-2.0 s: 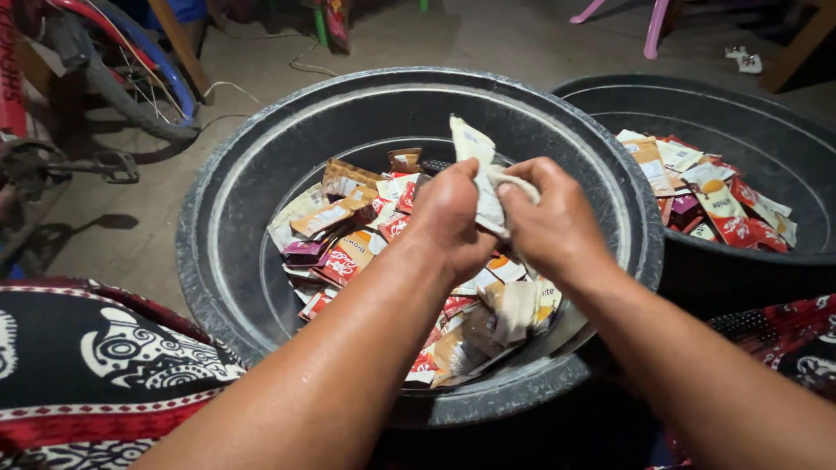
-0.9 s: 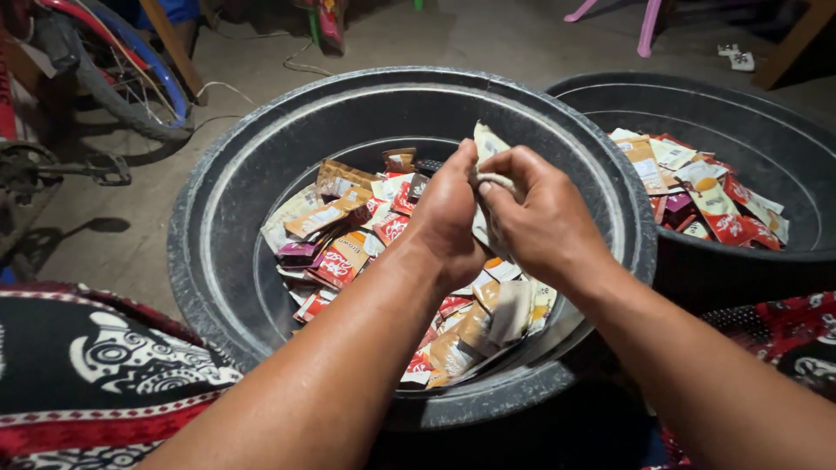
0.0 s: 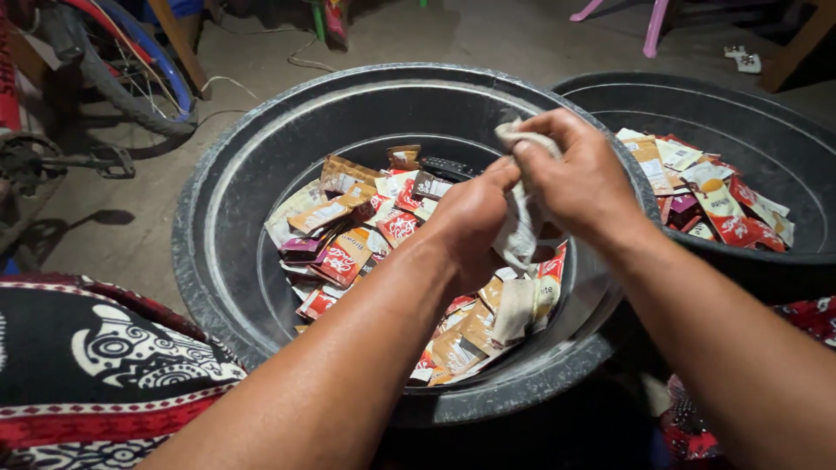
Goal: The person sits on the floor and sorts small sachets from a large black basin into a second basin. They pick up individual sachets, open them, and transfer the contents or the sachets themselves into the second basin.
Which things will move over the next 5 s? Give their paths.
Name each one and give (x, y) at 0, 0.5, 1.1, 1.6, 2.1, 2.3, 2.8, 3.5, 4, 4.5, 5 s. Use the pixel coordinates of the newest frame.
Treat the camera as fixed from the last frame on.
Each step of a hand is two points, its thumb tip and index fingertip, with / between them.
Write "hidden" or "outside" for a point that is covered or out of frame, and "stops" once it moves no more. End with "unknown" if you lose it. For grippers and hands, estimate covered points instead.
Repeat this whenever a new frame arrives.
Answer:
white and red coffee sachet: (517, 215) (480, 177) (454, 165) (443, 163) (511, 208) (501, 207) (474, 180) (493, 217) (628, 166) (652, 165) (678, 164)
small off-white wiping cloth: (526, 141) (500, 180) (474, 208) (479, 207) (528, 142) (517, 159) (504, 200) hidden hidden hidden (491, 277)
left hand: (522, 163)/(548, 158) (466, 154)/(500, 154) (436, 157)/(466, 152) (423, 155)/(461, 145) (492, 135)/(545, 168) (489, 143)/(542, 170) (451, 154)/(494, 154) (466, 168)/(498, 179) (565, 121)/(572, 132) (534, 157)/(538, 167) (419, 266)/(417, 261)
right hand: (517, 145)/(516, 136) (493, 185)/(493, 174) (471, 218)/(468, 212) (473, 209)/(466, 204) (521, 137)/(521, 125) (506, 158)/(512, 141) (492, 204)/(497, 189) (498, 215)/(493, 226) (647, 160)/(631, 166) (649, 142)/(648, 132) (475, 265)/(468, 243)

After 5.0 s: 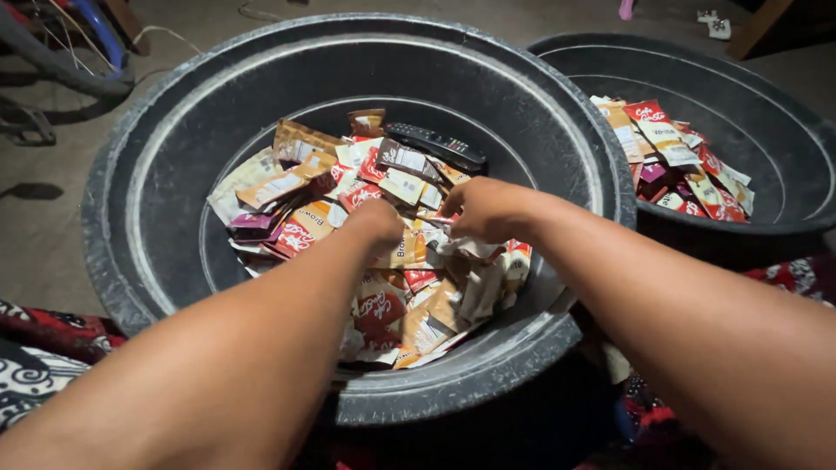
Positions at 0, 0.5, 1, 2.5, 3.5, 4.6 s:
brown and red coffee sachet: hidden hidden hidden (377, 120) (408, 137) (434, 159)
small off-white wiping cloth: (468, 251) (477, 277) (468, 261) (409, 175) (414, 178) (464, 143)
left hand: (393, 239)/(391, 233) (410, 263)/(414, 242) (430, 276)/(408, 251) (379, 117)/(417, 124) (358, 103)/(440, 115) (408, 109)/(453, 111)
right hand: (451, 238)/(444, 214) (479, 283)/(463, 276) (461, 254)/(457, 241) (414, 176)/(411, 166) (418, 181)/(409, 166) (464, 150)/(462, 139)

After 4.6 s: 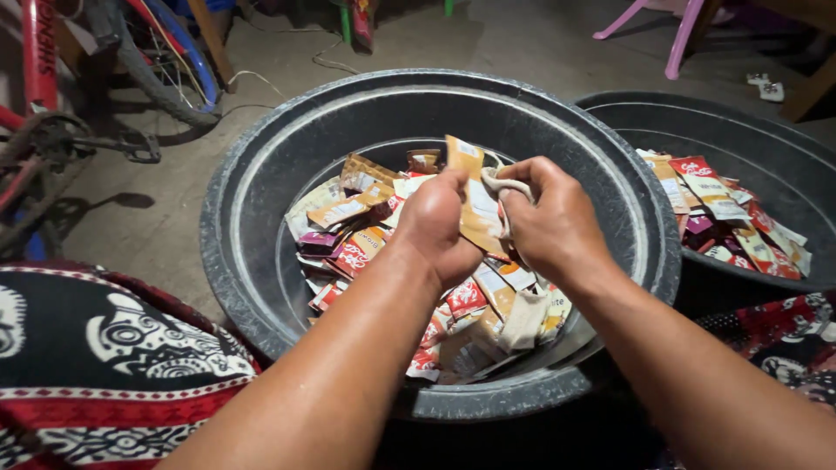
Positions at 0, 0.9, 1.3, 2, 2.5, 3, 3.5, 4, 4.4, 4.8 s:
brown and red coffee sachet: (475, 198) (501, 218) (504, 219) (498, 237) (474, 208) (495, 206) (472, 191) (478, 194) (485, 211) (483, 213)
small off-white wiping cloth: (504, 187) (522, 163) (523, 160) (492, 160) (500, 196) (538, 184) (495, 199) (506, 184) (503, 170) (500, 171)
left hand: (456, 155)/(496, 159) (498, 170)/(529, 197) (499, 188)/(521, 163) (505, 169)/(536, 184) (465, 166)/(483, 151) (485, 176)/(505, 152) (450, 153)/(490, 166) (463, 161)/(494, 161) (468, 160)/(517, 173) (468, 171)/(510, 171)
right hand: (504, 193)/(502, 183) (510, 166)/(509, 155) (525, 164)/(522, 157) (501, 169)/(491, 157) (499, 204)/(502, 187) (529, 182)/(526, 177) (483, 196)/(482, 192) (495, 186)/(500, 165) (492, 180)/(489, 169) (501, 183)/(502, 170)

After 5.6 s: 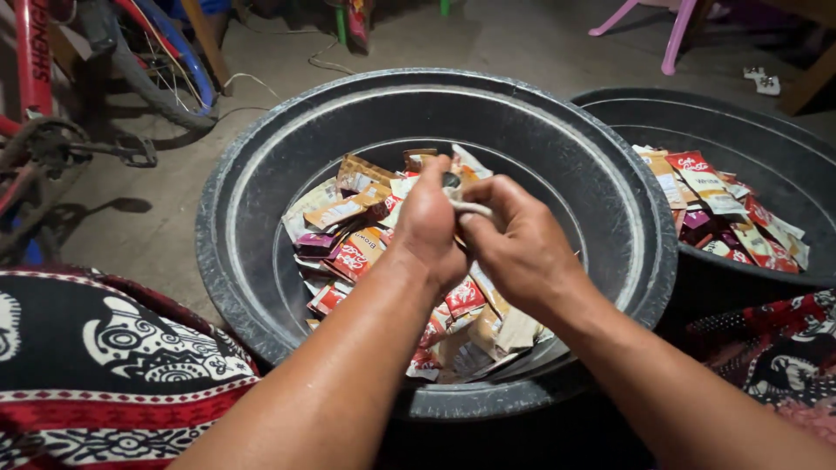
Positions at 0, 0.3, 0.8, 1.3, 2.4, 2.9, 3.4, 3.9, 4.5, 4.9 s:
brown and red coffee sachet: (468, 176) (471, 225) (498, 222) (512, 237) (497, 222) (516, 254) (469, 205) (478, 201) (445, 200) (534, 216)
small off-white wiping cloth: (466, 205) (466, 176) (510, 158) (525, 158) (521, 171) (501, 153) (481, 202) (486, 182) (510, 277) (501, 292)
left hand: (431, 149)/(472, 159) (440, 144)/(501, 148) (498, 182)/(517, 151) (509, 221)/(520, 162) (493, 192)/(502, 150) (511, 219)/(533, 187) (449, 165)/(469, 150) (465, 165)/(486, 148) (423, 176)/(435, 172) (508, 188)/(531, 194)
right hand: (465, 217)/(457, 204) (477, 181)/(470, 171) (516, 166)/(516, 155) (522, 158)/(516, 149) (518, 180)/(515, 175) (514, 166)/(506, 155) (493, 215)/(483, 205) (495, 192)/(491, 185) (499, 258)/(487, 247) (554, 202)/(539, 206)

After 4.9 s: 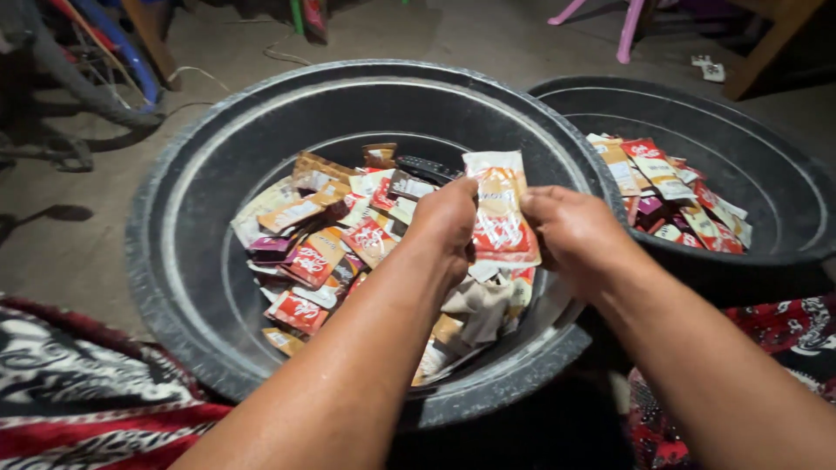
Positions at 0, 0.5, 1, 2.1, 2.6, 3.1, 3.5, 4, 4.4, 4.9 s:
brown and red coffee sachet: (500, 209) (626, 135) (634, 177) stops
brown and red coffee sachet: (372, 244) (372, 244) (372, 244) (383, 230) (393, 181) (348, 127) (336, 121) (347, 120) (342, 131) (375, 169)
small off-white wiping cloth: (478, 296) (478, 296) (478, 296) (457, 314) (426, 198) (294, 147) hidden hidden hidden hidden
left hand: (474, 181)/(498, 187) (560, 141)/(569, 143) (412, 204)/(419, 209) (363, 212)/(372, 232) (367, 161)/(387, 192) (372, 97)/(404, 118) (375, 104)/(429, 117) (369, 107)/(424, 111) (363, 107)/(405, 103) (383, 116)/(457, 121)
right hand: (519, 194)/(505, 198) (629, 145)/(602, 148) (452, 213)/(446, 208) (448, 308)/(458, 302) (430, 196)/(429, 198) (392, 155)/(395, 180) (394, 160)/(388, 148) (398, 168)/(392, 151) (408, 179)/(404, 162) (416, 146)/(414, 131)

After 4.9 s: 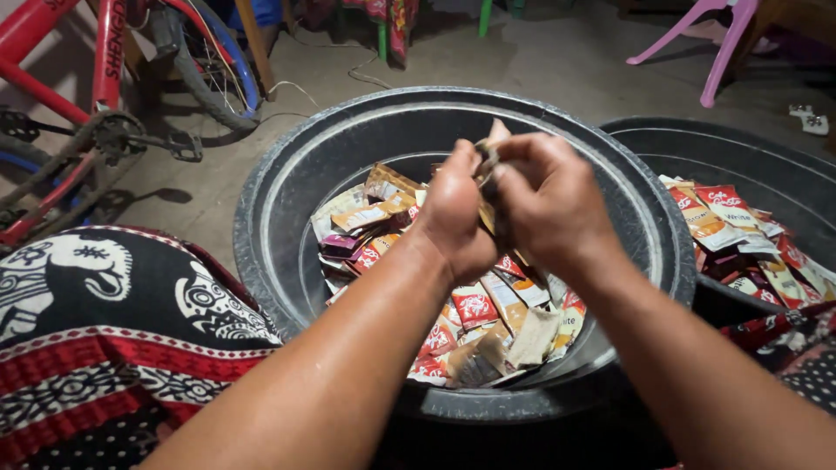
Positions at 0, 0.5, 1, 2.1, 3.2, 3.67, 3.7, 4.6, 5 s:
brown and red coffee sachet: (494, 176) (510, 208) (501, 222) (468, 168) (457, 170) (456, 169) (458, 169) (485, 198) (507, 230)
small off-white wiping cloth: (487, 162) (525, 154) (506, 160) (473, 199) (463, 203) (456, 212) (460, 211) (483, 172) (516, 152)
left hand: (464, 138)/(530, 147) (508, 153)/(542, 161) (509, 155)/(541, 157) (460, 146)/(493, 152) (433, 146)/(480, 160) (438, 148)/(483, 162) (436, 150)/(481, 163) (460, 145)/(531, 167) (507, 160)/(547, 175)
right hand: (495, 166)/(493, 153) (526, 159)/(523, 150) (522, 163)/(517, 152) (487, 195)/(484, 186) (476, 211)/(469, 202) (474, 212)/(471, 199) (471, 214)/(468, 202) (498, 184)/(493, 167) (524, 167)/(520, 154)

